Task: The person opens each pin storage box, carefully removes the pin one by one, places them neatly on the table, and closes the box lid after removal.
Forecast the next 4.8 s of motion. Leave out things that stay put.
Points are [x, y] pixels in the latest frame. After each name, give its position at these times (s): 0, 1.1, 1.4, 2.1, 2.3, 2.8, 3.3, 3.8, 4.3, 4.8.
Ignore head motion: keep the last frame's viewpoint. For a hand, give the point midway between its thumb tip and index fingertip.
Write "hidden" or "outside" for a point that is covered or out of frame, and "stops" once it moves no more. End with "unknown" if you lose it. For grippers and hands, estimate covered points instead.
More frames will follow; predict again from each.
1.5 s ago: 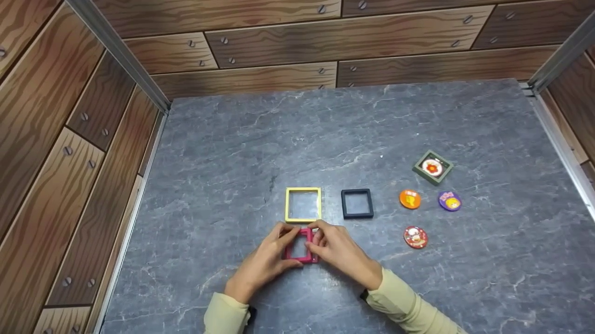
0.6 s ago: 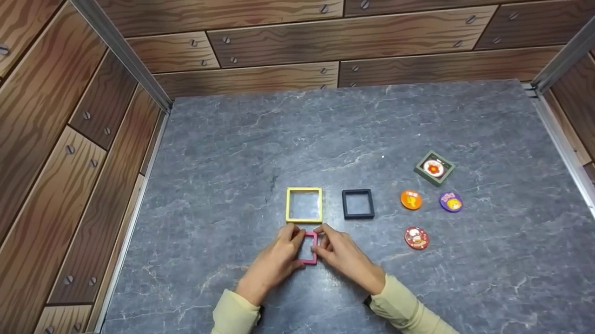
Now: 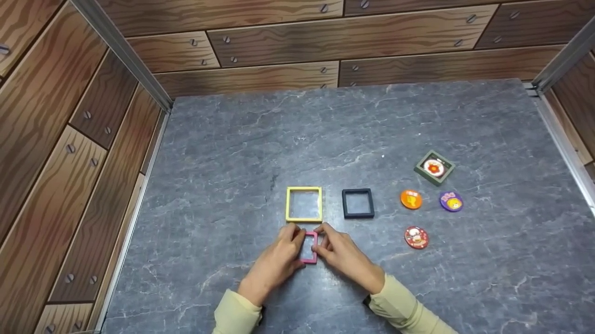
left hand: [313, 247] [334, 219] [348, 211] [392, 194] [402, 189] [423, 176] [439, 177] [452, 175] [460, 176] [458, 177]
right hand: [321, 243] [325, 240] [335, 241] [366, 230] [373, 228] [391, 225] [409, 221] [429, 212] [434, 216] [440, 216]

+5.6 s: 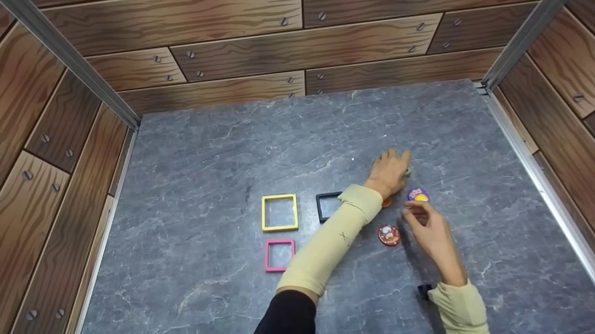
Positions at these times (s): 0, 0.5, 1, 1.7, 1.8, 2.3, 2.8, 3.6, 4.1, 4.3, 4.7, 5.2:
green square pin box: [398, 168] [400, 177] [389, 194] [376, 208] [374, 211] [370, 217] [363, 224] [354, 232] [347, 233] [345, 233] [340, 234] [336, 240]
white pin with red flower: [403, 173] [401, 180] [388, 197] [372, 206] [370, 209] [366, 214] [362, 222] [353, 234] [343, 234] [340, 232] [336, 235] [332, 240]
left hand: [410, 171] [413, 179] [402, 199] [391, 207] [390, 209] [386, 211] [381, 219] [371, 233] [360, 233] [357, 232] [354, 232] [351, 237]
right hand: [410, 209] [410, 206] [403, 211] [392, 218] [390, 218] [386, 213] [378, 218] [370, 225] [363, 227] [363, 225] [359, 229] [352, 240]

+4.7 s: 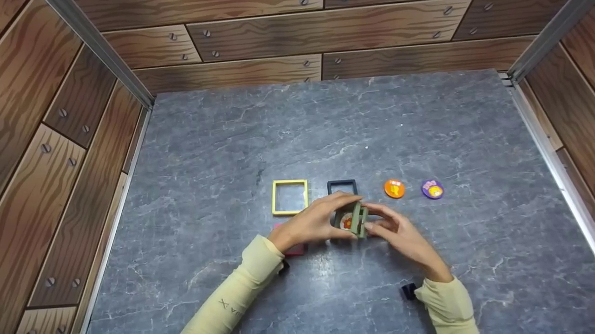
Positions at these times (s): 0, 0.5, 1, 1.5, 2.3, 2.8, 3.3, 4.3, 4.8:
green square pin box: [351, 221] [348, 227] [343, 233] [343, 234] [345, 234] [343, 232] [338, 231] [342, 232] [345, 233]
white pin with red flower: [347, 223] [343, 228] [344, 234] [344, 236] [347, 235] [347, 235] [347, 237] [362, 231] [388, 227]
left hand: [365, 221] [361, 225] [354, 230] [346, 236] [347, 236] [350, 235] stops
right hand: [370, 218] [363, 229] [361, 236] [363, 237] [364, 236] [356, 235] [352, 242] [362, 233] [385, 228]

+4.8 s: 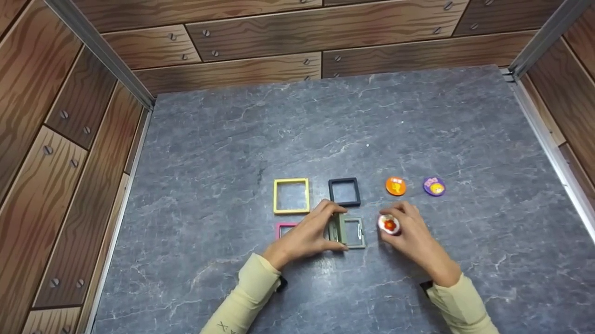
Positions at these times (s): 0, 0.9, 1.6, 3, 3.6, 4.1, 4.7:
white pin with red flower: [390, 225] [432, 220] [444, 220] stops
right hand: [387, 225] [430, 220] [442, 219] [401, 211] [364, 215] [354, 221] [359, 222]

